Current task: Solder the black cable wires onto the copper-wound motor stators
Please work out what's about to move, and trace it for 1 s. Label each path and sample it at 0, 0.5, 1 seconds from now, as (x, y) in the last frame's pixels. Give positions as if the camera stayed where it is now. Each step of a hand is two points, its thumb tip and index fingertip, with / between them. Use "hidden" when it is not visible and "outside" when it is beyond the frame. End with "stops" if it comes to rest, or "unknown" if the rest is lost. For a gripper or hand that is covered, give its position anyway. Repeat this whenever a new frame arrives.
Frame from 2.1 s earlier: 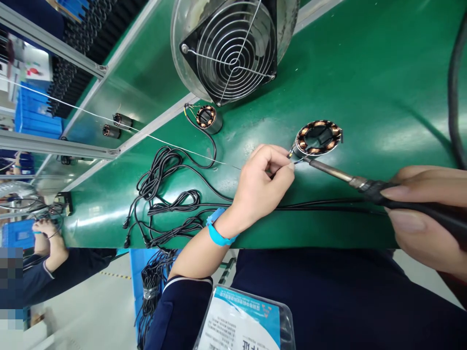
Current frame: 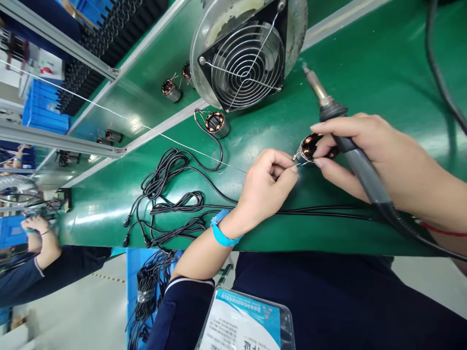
soldering iron: (354, 156) (338, 167) (343, 161)
copper-wound motor stator: (316, 149) (315, 164) (318, 165)
left hand: (294, 169)/(289, 167) (291, 162)/(280, 167) (291, 158)/(281, 171)
right hand: (314, 157)/(305, 131) (304, 173)/(293, 149) (306, 171)/(294, 149)

